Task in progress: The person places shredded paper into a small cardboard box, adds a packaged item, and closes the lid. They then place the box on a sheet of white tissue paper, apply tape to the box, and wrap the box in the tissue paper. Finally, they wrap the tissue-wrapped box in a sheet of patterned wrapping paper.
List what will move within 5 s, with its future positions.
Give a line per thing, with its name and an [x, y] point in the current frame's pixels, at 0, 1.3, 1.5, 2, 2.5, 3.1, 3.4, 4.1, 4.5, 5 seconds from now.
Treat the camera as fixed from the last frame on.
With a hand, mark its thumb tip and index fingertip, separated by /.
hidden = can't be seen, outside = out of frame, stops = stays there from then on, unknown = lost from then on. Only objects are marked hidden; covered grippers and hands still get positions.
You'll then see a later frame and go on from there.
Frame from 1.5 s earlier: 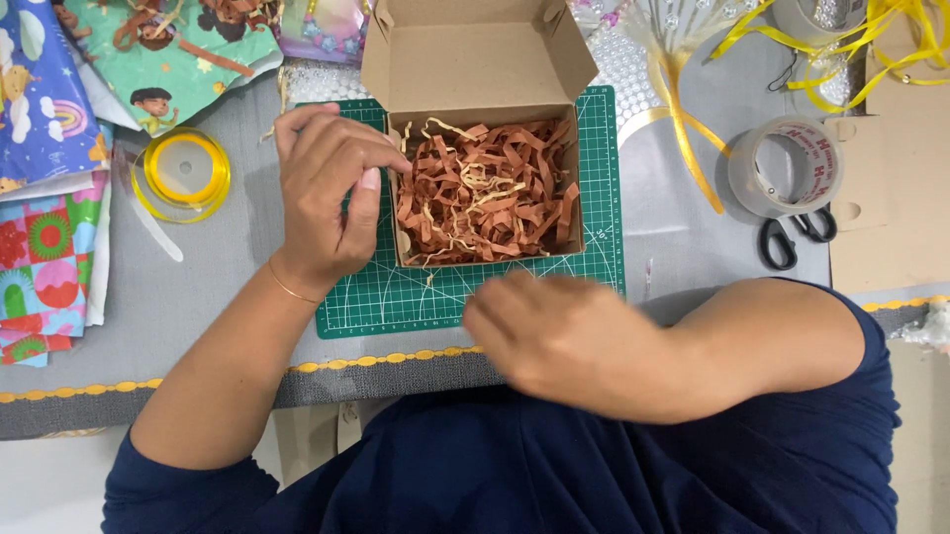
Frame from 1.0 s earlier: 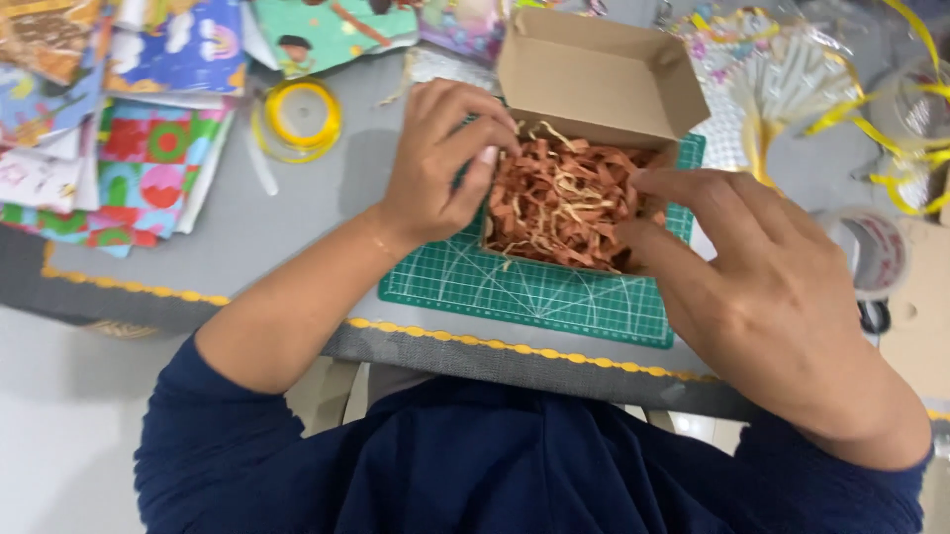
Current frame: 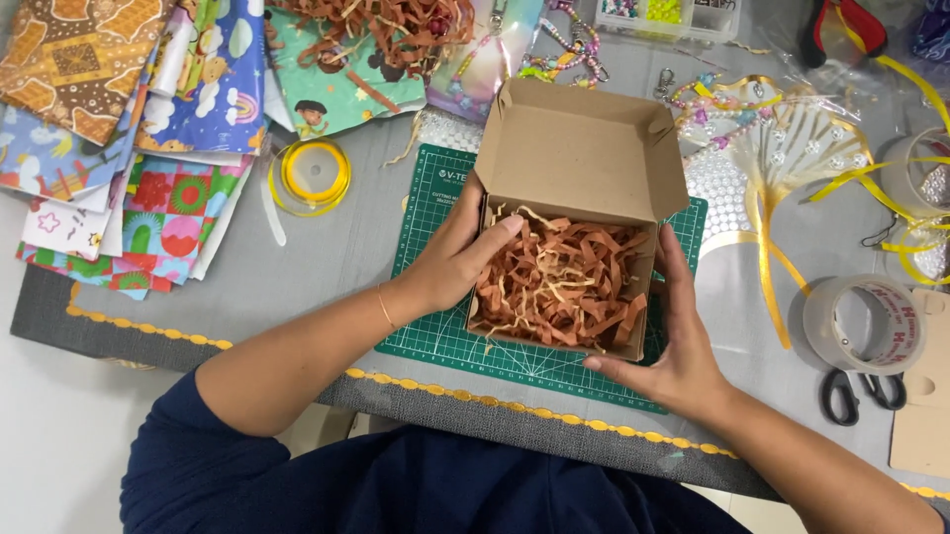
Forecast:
small brown cardboard box: [567, 245] [487, 142] [588, 191] [627, 209] stops
packaged beaded keychain on pastel card: [482, 56] [482, 56] [482, 56] [482, 56] [505, 5] hidden hidden [613, 230] [603, 255] [601, 273]
left hand: [521, 222]/[494, 149] [395, 92]/[398, 75] [510, 130]/[505, 147] [496, 15]/outside outside unknown
right hand: [590, 362]/[678, 227] [748, 221]/[784, 155] [719, 332]/[747, 163] [700, 320]/[758, 164] [776, 245]/[774, 159] [789, 230]/[790, 157] [815, 217]/[816, 164] [695, 288]/[685, 282] [678, 310]/[669, 302] [663, 354]/[656, 315]

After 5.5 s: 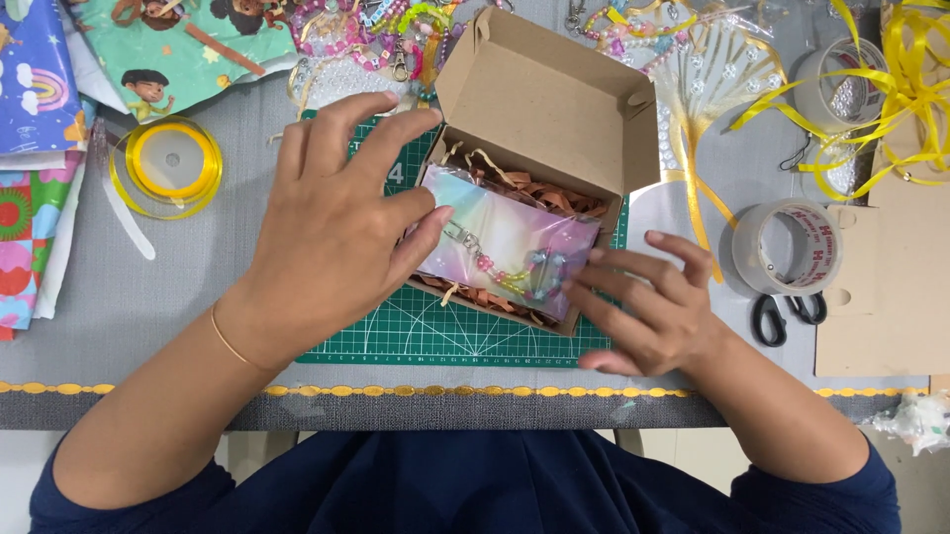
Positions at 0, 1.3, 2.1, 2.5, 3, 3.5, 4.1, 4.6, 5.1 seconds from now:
small brown cardboard box: [527, 193] [519, 178] [515, 169] [513, 155] [520, 148] [528, 169] [512, 186] [494, 189] [494, 188]
packaged beaded keychain on pastel card: [508, 249] [511, 244] [525, 241] [525, 241] [525, 241] [525, 241] hidden hidden hidden
left hand: [447, 207]/[414, 219] [471, 324]/[447, 265] [403, 82]/[409, 40] [396, 94]/[416, 40] [401, 96]/[405, 51] [399, 133]/[420, 89] [360, 183]/[376, 101] [388, 281]/[401, 221] [401, 263]/[401, 238]
right hand: [583, 364]/[567, 287] [553, 351]/[560, 299] [695, 195]/[665, 132] [703, 202]/[666, 131] [677, 187]/[671, 145] [657, 182]/[650, 173] [660, 220]/[669, 197] [575, 265]/[571, 243] [571, 268]/[569, 252]

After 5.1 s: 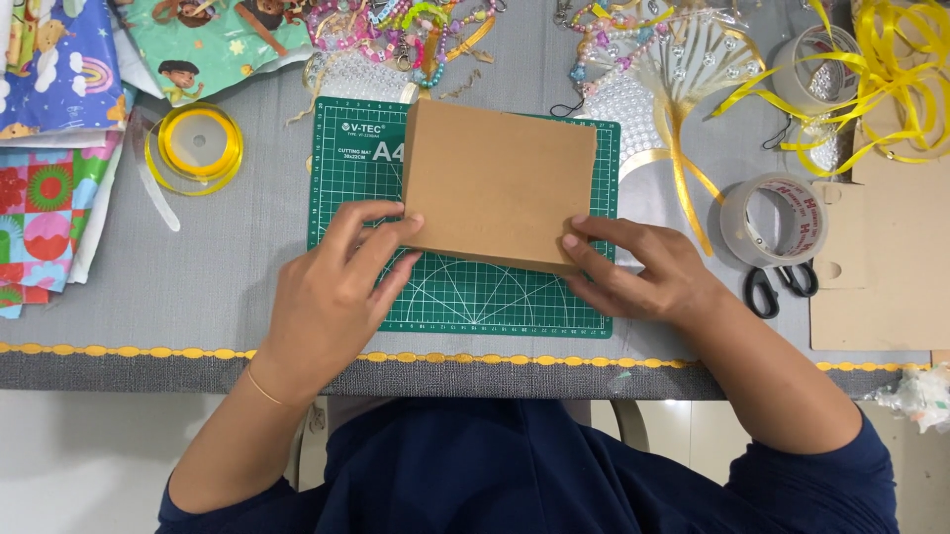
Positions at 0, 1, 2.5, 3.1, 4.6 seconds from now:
small brown cardboard box: [497, 184] [513, 184] [507, 192] [527, 88] [535, 23]
left hand: [413, 254]/[412, 228] [482, 243]/[417, 98] [480, 264]/[425, 125] [460, 195]/[445, 127] outside
right hand: [572, 260]/[568, 242] [542, 266]/[606, 147] [529, 263]/[556, 173] [566, 199]/[562, 171] [573, 198]/[563, 166]

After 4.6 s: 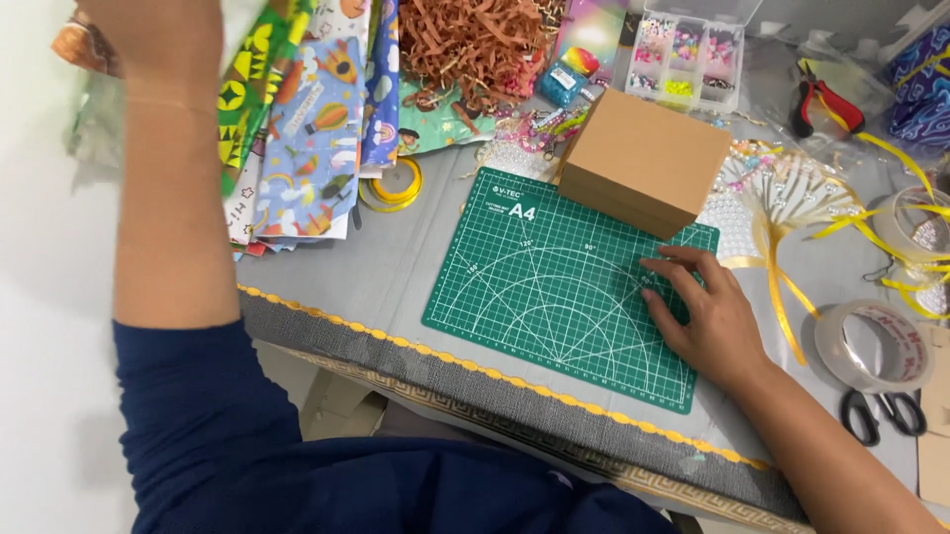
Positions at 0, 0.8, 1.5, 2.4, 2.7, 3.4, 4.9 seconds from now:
orange-brown batik wrapping paper with white back: [85, 44] [346, 76] [346, 76] [346, 76] [346, 76] [346, 76] [292, 80]
green and yellow geometric wrapping paper: [255, 82] [271, 117] [194, 126] [181, 126] [183, 129] [171, 128] hidden
left hand: [212, 13]/outside [276, 138]/[232, 47] [267, 96]/[309, 36] [303, 64]/[288, 52] [294, 65]/[287, 56] [275, 57]/[283, 53] unknown
right hand: [650, 290]/[646, 262] [644, 286]/[640, 257] [641, 285]/[638, 257] [641, 290]/[636, 262] [642, 291]/[636, 264] [642, 292]/[637, 264] [342, 110]/[310, 87]

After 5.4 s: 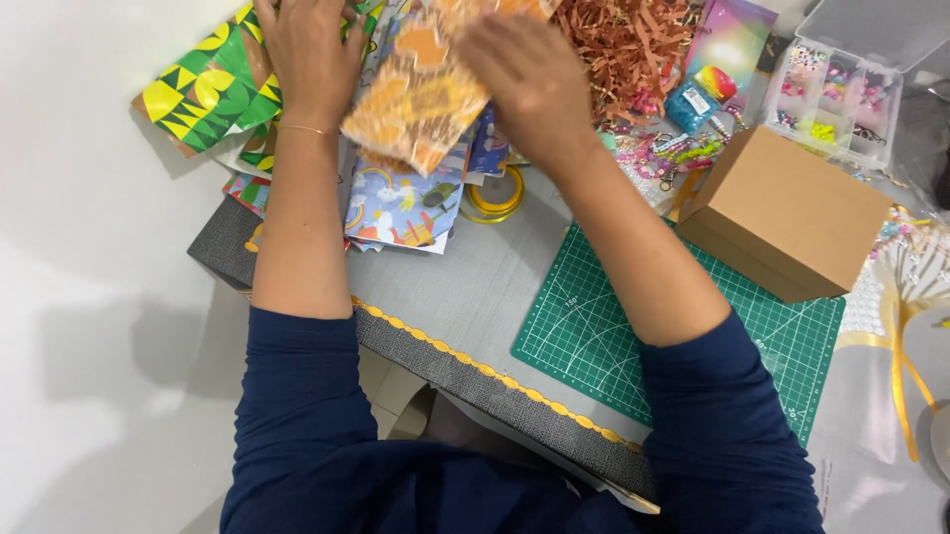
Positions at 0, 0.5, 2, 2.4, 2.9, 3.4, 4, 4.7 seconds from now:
small brown cardboard box: [782, 214] [782, 214] [782, 214] [782, 214] [782, 214] [782, 214] [879, 198] [941, 320]
orange-brown batik wrapping paper with white back: [430, 82] [678, 167] [733, 244] [671, 192] [578, 257] [604, 262] [608, 260] [618, 254]
green and yellow geometric wrapping paper: [211, 86] [440, 74] stops
left hand: [357, 20]/[350, 16] [518, 96]/[542, 19] [705, 130]/[677, 141] [520, 20]/[521, 22] [403, 92]/[381, 102] [591, 373]/[617, 320] [619, 489]/[683, 414] [621, 476]/[683, 402]
right hand: [489, 57]/[457, 40] [879, 43]/outside [912, 247]/[901, 237] outside [832, 385]/[872, 395] [891, 325]/outside [823, 285]/[914, 212] [867, 403]/outside

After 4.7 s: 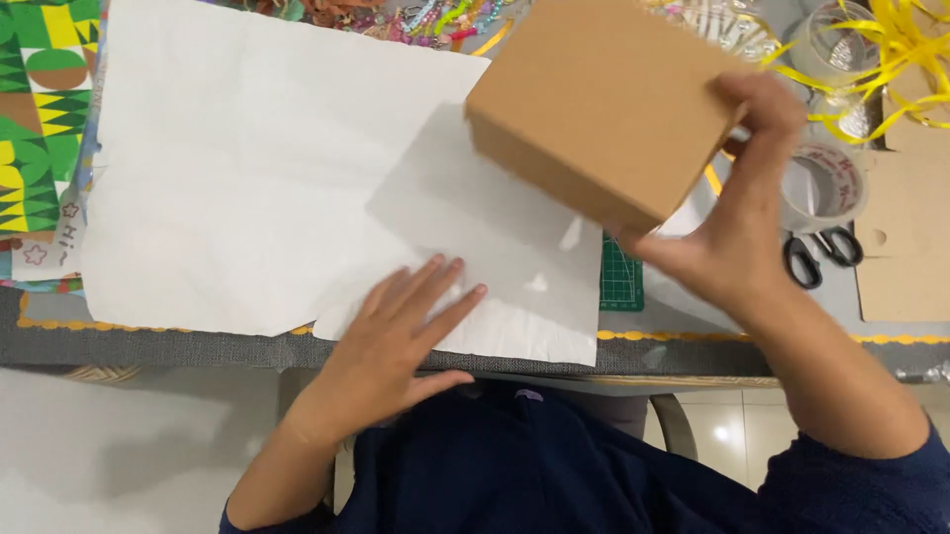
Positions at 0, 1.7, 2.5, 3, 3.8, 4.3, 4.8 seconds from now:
small brown cardboard box: [601, 107] [534, 193] stops
clear tape roll with red-printed core: [818, 184] [818, 184] [818, 184] [818, 184] [818, 184] outside [586, 7]
left hand: [474, 381]/[484, 290] [437, 332]/[439, 309] [371, 360]/[362, 357] unknown
right hand: [621, 215]/[727, 88] [729, 238]/[784, 210] [835, 291]/[893, 283] [657, 446]/[678, 456] [811, 206]/[846, 187] [690, 54]/[699, 30] [622, 64]/[589, 53]

